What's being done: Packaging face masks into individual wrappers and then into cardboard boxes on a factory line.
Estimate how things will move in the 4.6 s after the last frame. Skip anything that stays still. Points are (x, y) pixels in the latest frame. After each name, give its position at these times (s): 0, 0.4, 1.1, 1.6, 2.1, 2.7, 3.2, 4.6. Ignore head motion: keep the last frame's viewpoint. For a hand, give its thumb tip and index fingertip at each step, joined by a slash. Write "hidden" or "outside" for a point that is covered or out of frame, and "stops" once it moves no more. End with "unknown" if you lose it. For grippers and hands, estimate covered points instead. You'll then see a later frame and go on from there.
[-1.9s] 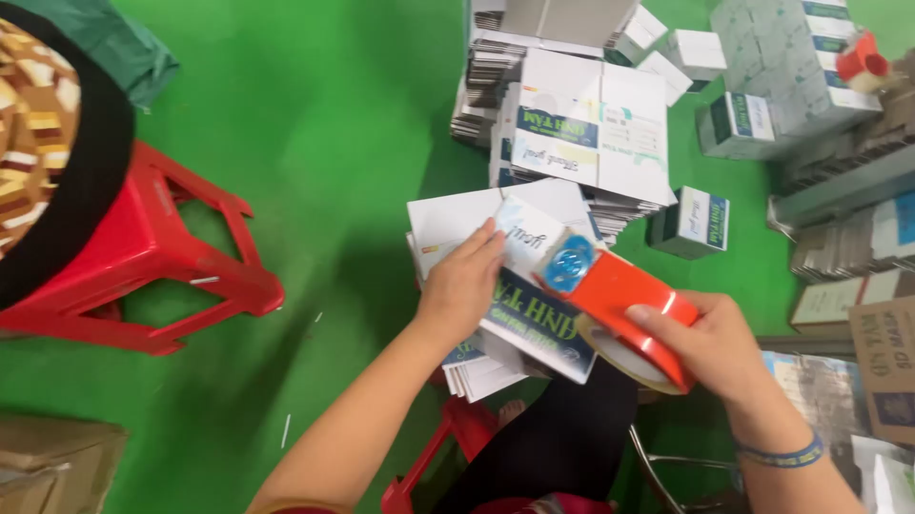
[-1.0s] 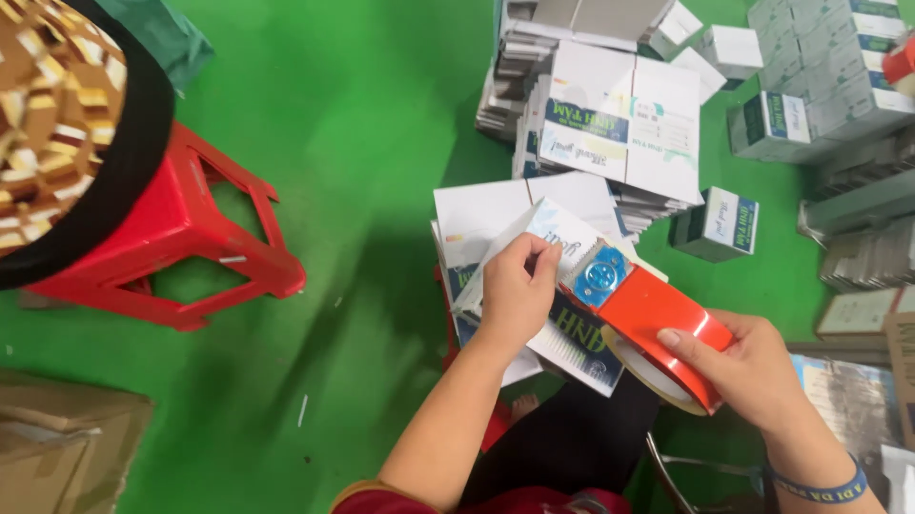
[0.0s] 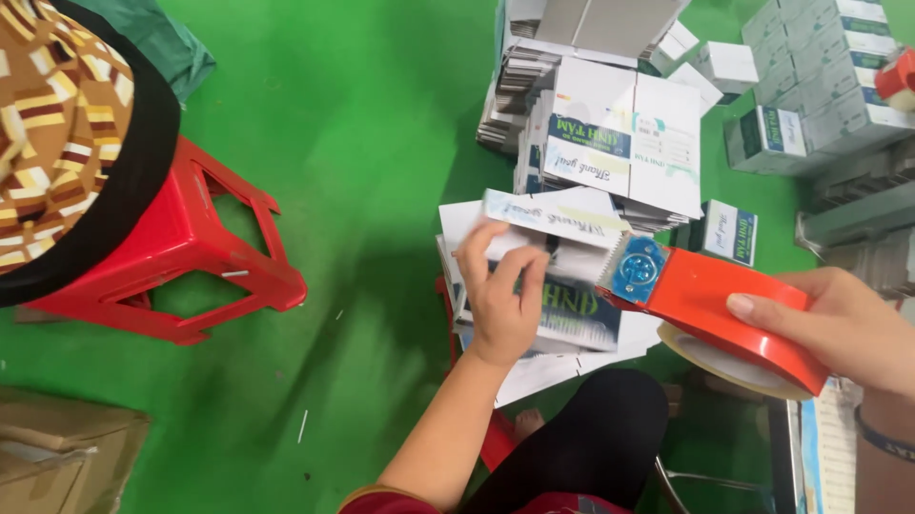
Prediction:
orange tape dispenser: (719, 311) (648, 275) (612, 284) (588, 279) (596, 294) (710, 340) (662, 358) (707, 349)
white printed cardboard box: (550, 274) (538, 273) (539, 287) (535, 281) (542, 300) (561, 293) (569, 295) (566, 287)
left hand: (541, 260)/(539, 259) (517, 247)/(515, 244) (458, 217)/(465, 234) (448, 225)/(450, 241) (469, 246)/(448, 197) (520, 264)/(500, 206) (526, 265)/(529, 213) (543, 269)/(546, 218)
right hand: (731, 300)/(735, 315) (659, 265)/(685, 288) (601, 273)/(639, 294) (575, 269)/(634, 296) (571, 280)/(642, 301) (700, 342)/(717, 348) (669, 373)/(653, 374) (672, 332)/(694, 371)

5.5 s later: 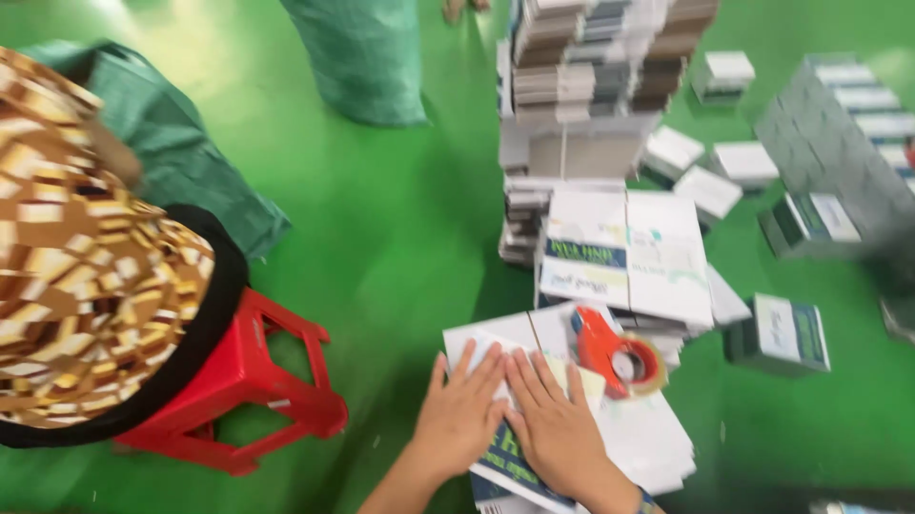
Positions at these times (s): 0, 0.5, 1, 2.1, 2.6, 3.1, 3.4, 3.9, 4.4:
white printed cardboard box: (526, 421) (528, 429) (556, 468) (561, 394) (572, 395) hidden hidden hidden (641, 385)
left hand: (507, 407)/(504, 359) (461, 390)/(491, 403) (451, 434)/(482, 391) (569, 454)/(567, 420) (587, 394)/(583, 363) outside outside outside outside
right hand: (507, 415)/(511, 362) (578, 442)/(598, 401) outside/(686, 490) (652, 416)/(649, 380) outside outside outside outside outside

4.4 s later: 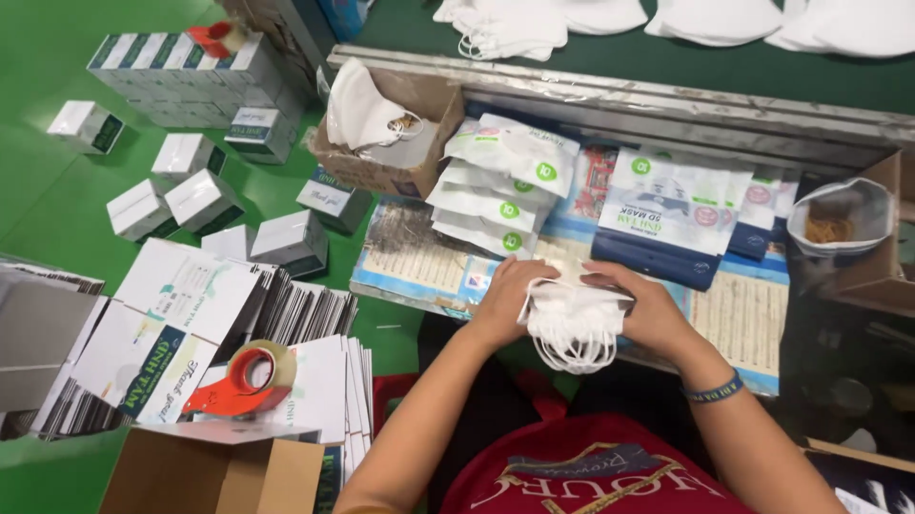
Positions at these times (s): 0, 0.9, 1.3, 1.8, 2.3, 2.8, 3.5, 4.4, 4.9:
stack of white face masks: (575, 317) (604, 318) (665, 346) (653, 344) (657, 292) (591, 272) hidden hidden hidden
white and navy mask pouch: (665, 217) (665, 217) (665, 217) (667, 210) (650, 214) (648, 226) (649, 385) (566, 176) (491, 141)
left hand: (553, 313)/(560, 271) (585, 313)/(581, 276) (624, 329)/(625, 308) (652, 336)/(634, 298) (630, 275)/(640, 264) (607, 248)/(610, 241) (675, 416)/(693, 385) (550, 107)/(546, 84) (603, 15)/(564, 18)
right hand: (588, 318)/(586, 270) (609, 313)/(600, 280) (657, 331)/(642, 312) (671, 255)/(678, 250) (700, 232)/(679, 222) (622, 275)/(627, 230) (652, 381)/(635, 293) (605, 114)/(606, 133) (606, 79)/(637, 35)

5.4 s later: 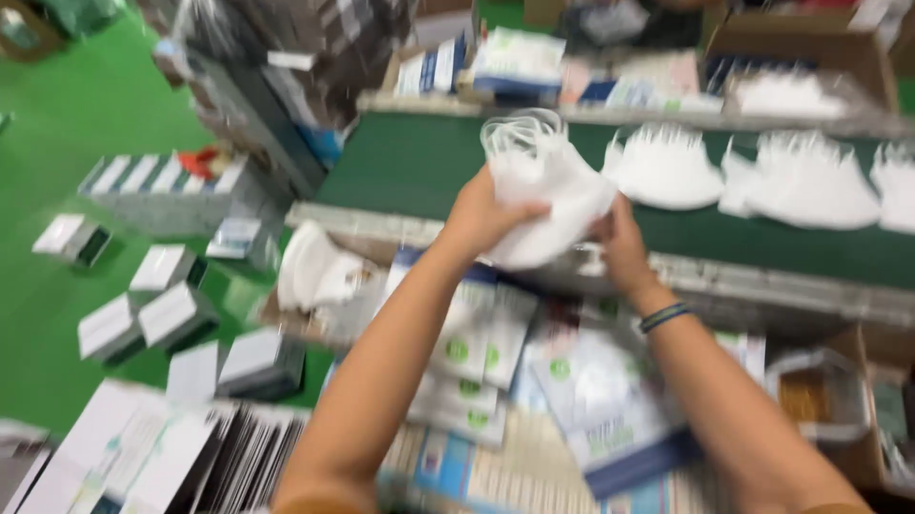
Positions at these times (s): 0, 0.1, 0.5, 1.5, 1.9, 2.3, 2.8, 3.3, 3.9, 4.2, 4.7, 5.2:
stack of white face masks: (546, 193) (546, 344) outside outside outside outside outside hidden hidden hidden hidden hidden
white and navy mask pouch: (612, 407) (612, 407) (612, 407) (615, 421) (601, 435) (633, 493) outside outside (572, 473) (455, 291) (472, 308) hidden
bunch of filled mask pouches: (503, 336) (503, 336) (503, 336) (503, 336) (503, 336) (503, 336) (503, 336) (503, 336) (503, 336) (503, 336) (458, 346) (489, 367)
left hand: (544, 211)/(523, 170) (526, 368)/(518, 324) outside/(507, 458) outside/(593, 513) outside outside/(573, 483) outside/(588, 503) outside outside/(450, 428) (420, 310)/(405, 279) (450, 306)/(414, 298) (466, 396)/(413, 337)
right hand: (596, 217)/(597, 197) (605, 368)/(564, 333) outside/(523, 471) (643, 505)/(628, 475) (618, 456)/(594, 432) (627, 507)/(610, 481) outside/(574, 507) outside (621, 421)/(626, 442) (514, 257)/(519, 238) (495, 310)/(504, 306) (523, 371)/(522, 342)

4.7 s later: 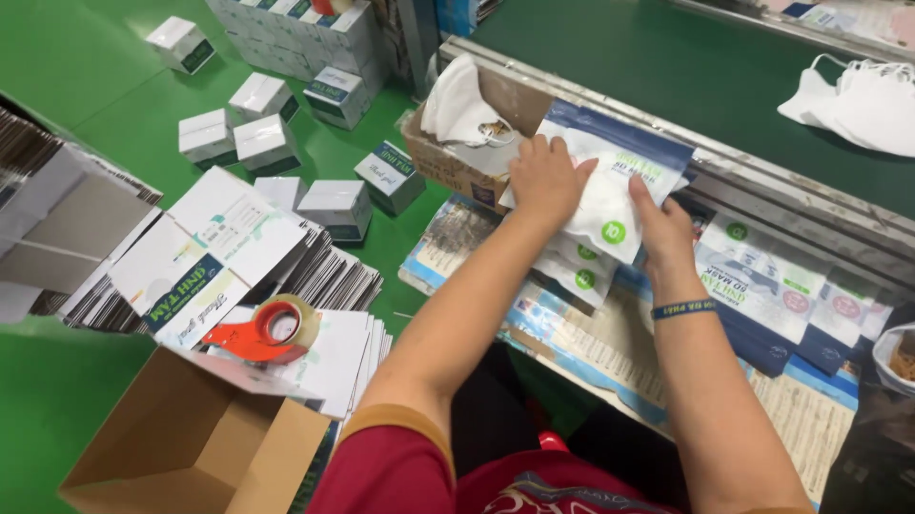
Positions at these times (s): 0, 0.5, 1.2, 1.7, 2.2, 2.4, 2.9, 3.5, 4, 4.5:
bunch of filled mask pouches: (593, 200) (633, 215) (654, 357) (371, 433) (219, 435) (193, 436) (134, 483) stops
bunch of filled mask pouches: (575, 267) (575, 267) (575, 267) (575, 267) (575, 267) (575, 267) (575, 267) (575, 251) (544, 292) (484, 334)
left hand: (594, 166)/(558, 151) (603, 233)/(562, 175) (608, 361)/(600, 275) (335, 467)/(335, 396) (207, 437)/(217, 408) (219, 439)/(193, 417) (73, 421)/(69, 402) (552, 248)/(514, 234) (505, 338)/(509, 245) (478, 345)/(487, 309)
right hand: (635, 182)/(635, 188) (649, 239)/(652, 217) (668, 346)/(670, 324) (542, 462)/(491, 362) (575, 428)/(542, 392) (584, 419)/(560, 387) (658, 351)/(653, 338) (588, 242)/(598, 251) (571, 337)/(588, 281) (506, 376)/(560, 312)

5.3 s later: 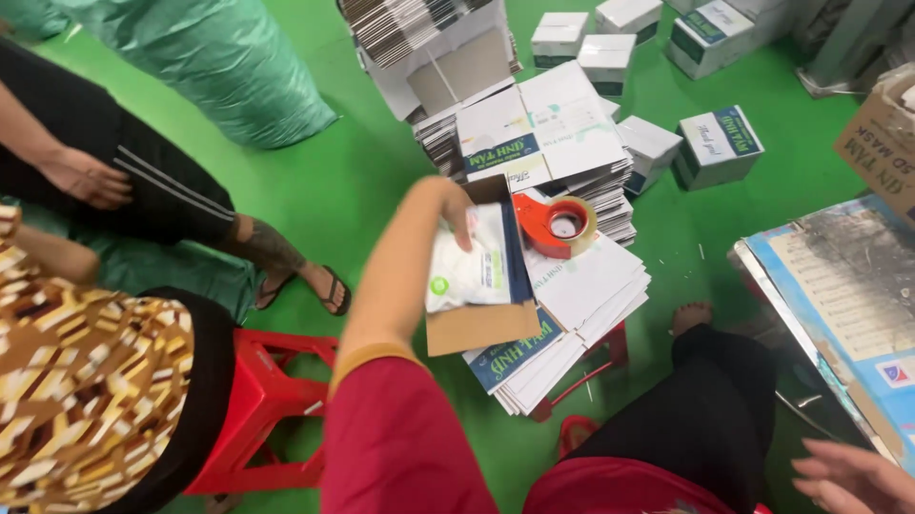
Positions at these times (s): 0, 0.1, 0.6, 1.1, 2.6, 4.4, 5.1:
bunch of filled mask pouches: (476, 257) (478, 252) (464, 241) hidden hidden (465, 235) hidden
left hand: (459, 248)/(468, 228) (472, 256)/(482, 246) (470, 244)/(451, 212) outside outside outside outside
right hand: (824, 479)/(818, 448) (845, 480)/(824, 464) (862, 502)/(845, 488) outside outside outside outside

